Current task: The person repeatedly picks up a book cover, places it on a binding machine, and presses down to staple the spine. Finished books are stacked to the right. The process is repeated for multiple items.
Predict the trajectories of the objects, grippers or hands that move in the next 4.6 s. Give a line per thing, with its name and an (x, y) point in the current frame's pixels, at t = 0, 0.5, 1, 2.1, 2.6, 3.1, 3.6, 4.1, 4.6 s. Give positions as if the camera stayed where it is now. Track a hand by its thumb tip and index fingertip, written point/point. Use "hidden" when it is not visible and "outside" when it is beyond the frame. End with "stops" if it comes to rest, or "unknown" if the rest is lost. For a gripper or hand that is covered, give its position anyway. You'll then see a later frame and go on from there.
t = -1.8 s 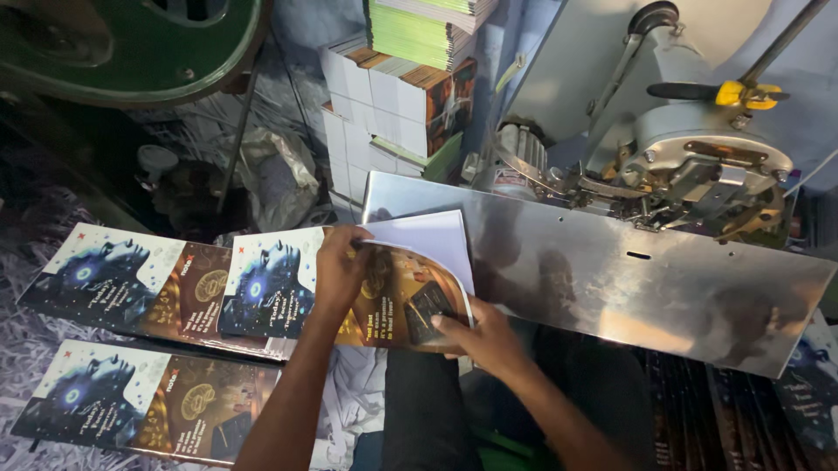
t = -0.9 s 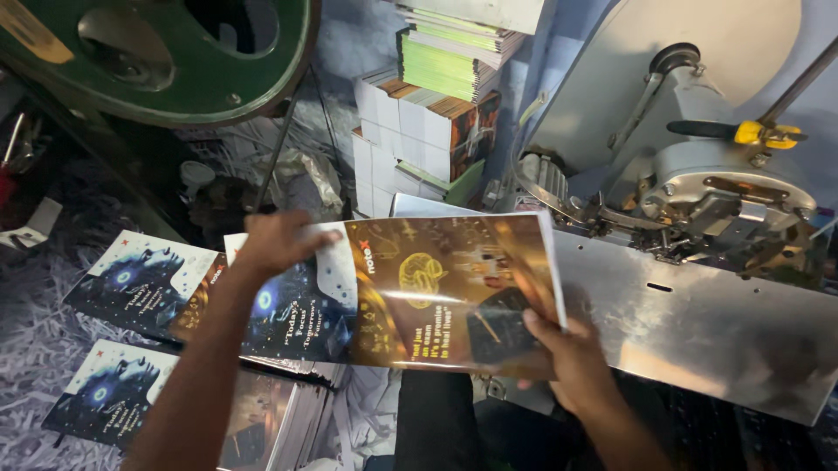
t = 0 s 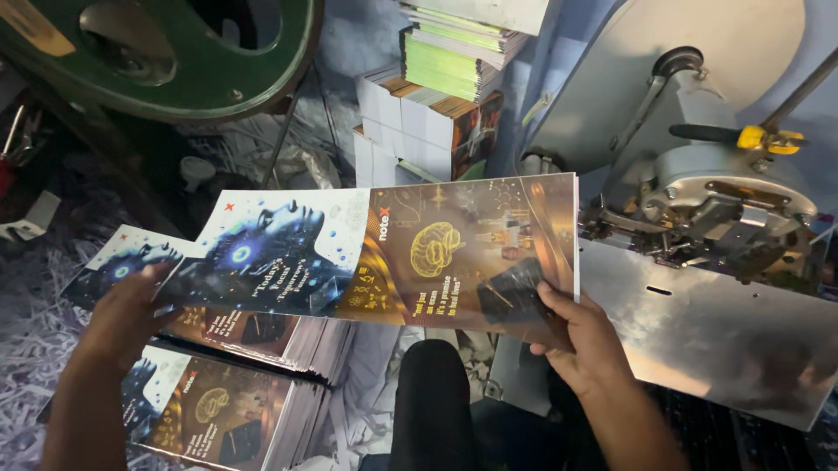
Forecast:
long blue and brown notebook: (360, 255) (344, 262) (340, 261) (276, 270) (286, 209) (348, 224) (384, 245) (438, 264) (464, 269)
left hand: (165, 277)/(167, 264) (87, 250)/(72, 234) (74, 214)/(57, 198) (57, 186)/(45, 172) (73, 127)/(68, 113) (178, 133)/(170, 120) (248, 157)/(244, 146) (310, 178)/(304, 166) (340, 180)/(334, 168)
right hand: (546, 289)/(537, 280) (572, 280)/(554, 269) (681, 265)/(566, 254) (530, 301)/(503, 287) (508, 264)/(487, 252) (523, 249)/(509, 249) (540, 263)/(538, 269) (604, 282)/(609, 304) (637, 290)/(643, 300)

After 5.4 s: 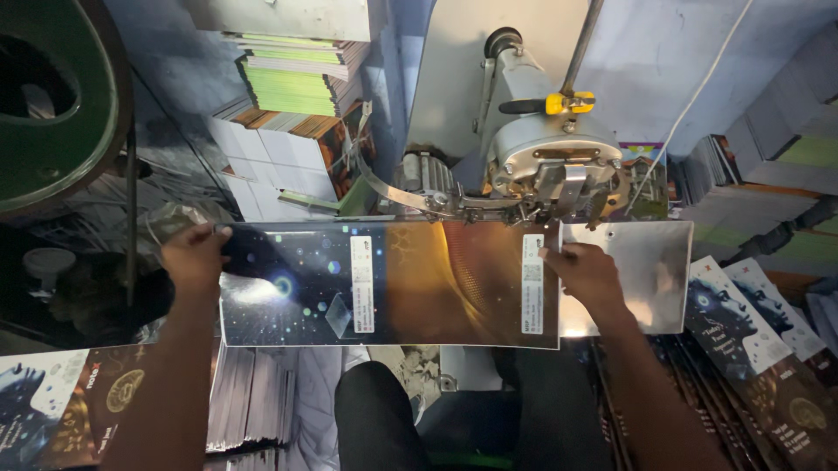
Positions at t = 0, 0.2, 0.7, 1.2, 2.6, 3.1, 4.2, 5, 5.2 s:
long blue and brown notebook: (388, 284) (394, 283) (399, 283) (404, 283) (459, 281) (480, 282) (507, 281) (533, 275) (543, 277)
left hand: (226, 230)/(216, 224) (231, 231)/(218, 226) (236, 235)/(223, 216) (240, 234)/(234, 222) (300, 235)/(288, 220) (320, 235)/(309, 220) (344, 236)/(332, 221) (366, 256)/(363, 235) (375, 260)/(379, 237)
right hand: (541, 254)/(553, 265) (551, 253)/(585, 241) (550, 257)/(564, 219) (556, 258)/(569, 219) (610, 245)/(623, 209) (553, 237)/(568, 210) (578, 238)/(597, 225) (550, 235)/(563, 211) (560, 235)/(576, 212)

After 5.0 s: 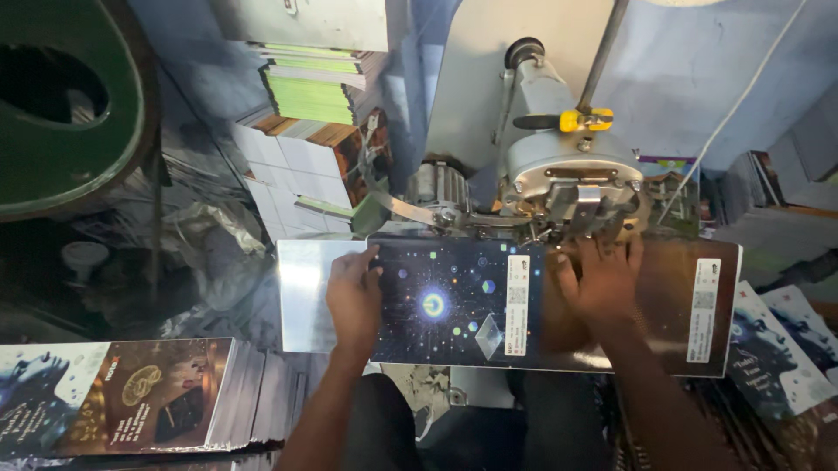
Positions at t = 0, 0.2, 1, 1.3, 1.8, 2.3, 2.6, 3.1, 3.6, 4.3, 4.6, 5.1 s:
long blue and brown notebook: (543, 302) (554, 304) (574, 306) (584, 308) (629, 310) (645, 310) (651, 312) (654, 313) (689, 316) (708, 316) stops
left hand: (375, 272)/(373, 251) (384, 276)/(389, 254) (406, 280)/(412, 260) (416, 283)/(424, 259) (458, 287)/(462, 262) (475, 287)/(480, 258) (480, 290)/(485, 261) (485, 293)/(491, 263) (505, 309)/(516, 271) (505, 315)/(521, 282) stops
right hand: (563, 262)/(579, 237) (575, 262)/(593, 238) (596, 261)/(617, 242) (568, 269)/(593, 244) (562, 268)/(594, 235) (580, 270)/(611, 240) (586, 272)/(622, 247) (581, 270)/(608, 226) (574, 274)/(587, 243) (591, 272)/(607, 242) (590, 272)/(605, 243) (626, 282)/(633, 253)

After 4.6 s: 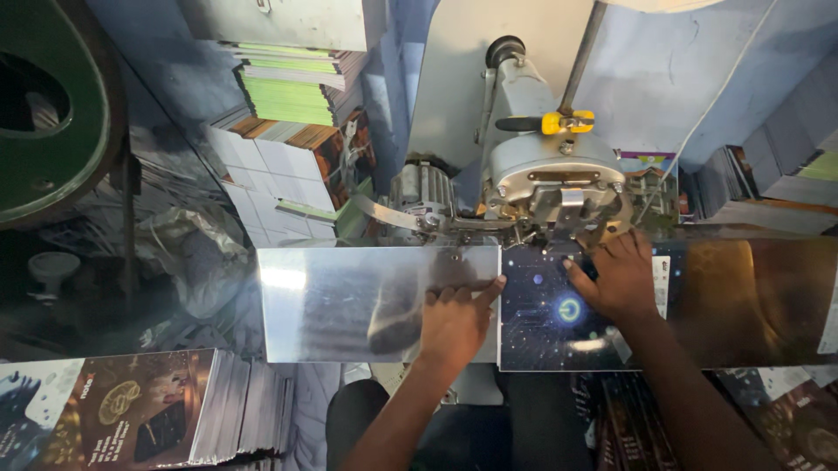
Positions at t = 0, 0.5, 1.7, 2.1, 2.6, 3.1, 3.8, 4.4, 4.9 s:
long blue and brown notebook: (681, 304) (677, 300) (700, 298) (751, 316) (800, 380) outside (766, 397) (772, 386) (741, 384)
left hand: (487, 311)/(502, 279) (490, 311)/(504, 277) (497, 311)/(512, 273) (498, 314)/(511, 276) (507, 315)/(518, 278) (513, 314)/(526, 276) (514, 315)/(526, 279) (513, 316)/(525, 279) (504, 314)/(518, 277)
right hand: (569, 267)/(583, 237) (604, 275)/(611, 246) (721, 277)/(708, 241) (797, 300)/(792, 283) outside outside (761, 380)/(788, 343) (736, 341)/(766, 303) (647, 303)/(665, 264)

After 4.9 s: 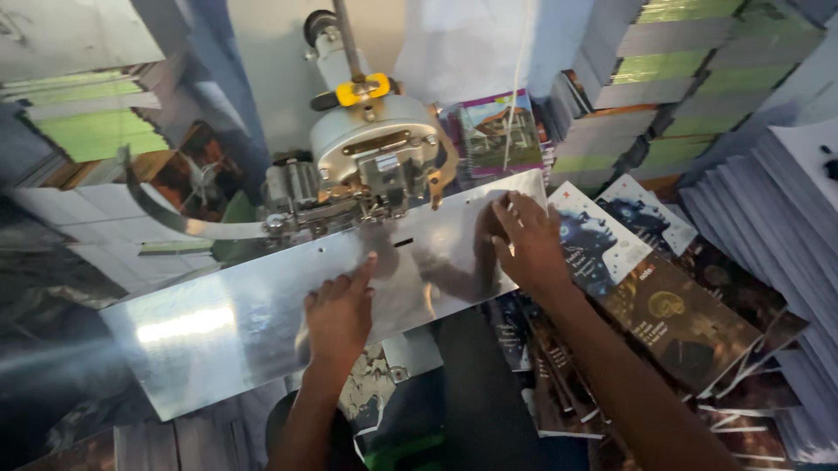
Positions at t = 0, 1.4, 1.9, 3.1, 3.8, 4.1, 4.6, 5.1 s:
left hand: (369, 295)/(369, 256) (108, 422)/(96, 413) outside outside outside outside outside outside
right hand: (496, 242)/(498, 202) (236, 306)/(202, 270) (207, 322)/(187, 276) (197, 323)/(177, 278) (194, 325)/(171, 280) (195, 325)/(172, 281) outside/(88, 406) outside/(62, 432)

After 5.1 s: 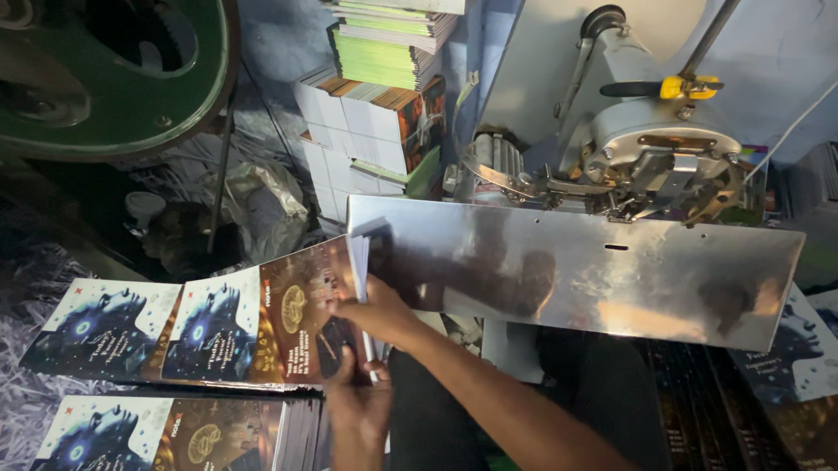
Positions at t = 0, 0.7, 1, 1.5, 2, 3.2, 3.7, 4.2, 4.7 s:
long blue and brown notebook: (259, 324) (309, 306) (309, 305) (317, 302) (317, 302) (294, 301) (302, 284) (293, 275) (277, 261)
left hand: (342, 351)/(345, 341) (355, 288)/(345, 271) (367, 266)/(357, 227) (361, 268)/(349, 244) (356, 266)/(342, 252) (188, 245)/(164, 238) (144, 311)/(159, 318) (146, 324)/(173, 325) (55, 345)/(88, 328)
right hand: (327, 309)/(334, 280) (406, 273)/(404, 251) (405, 280)/(403, 251) (407, 280)/(425, 226) (421, 316)/(419, 298) (471, 287)/(463, 271) (480, 277)/(471, 260) (478, 269)/(469, 254) (460, 253)/(453, 252)

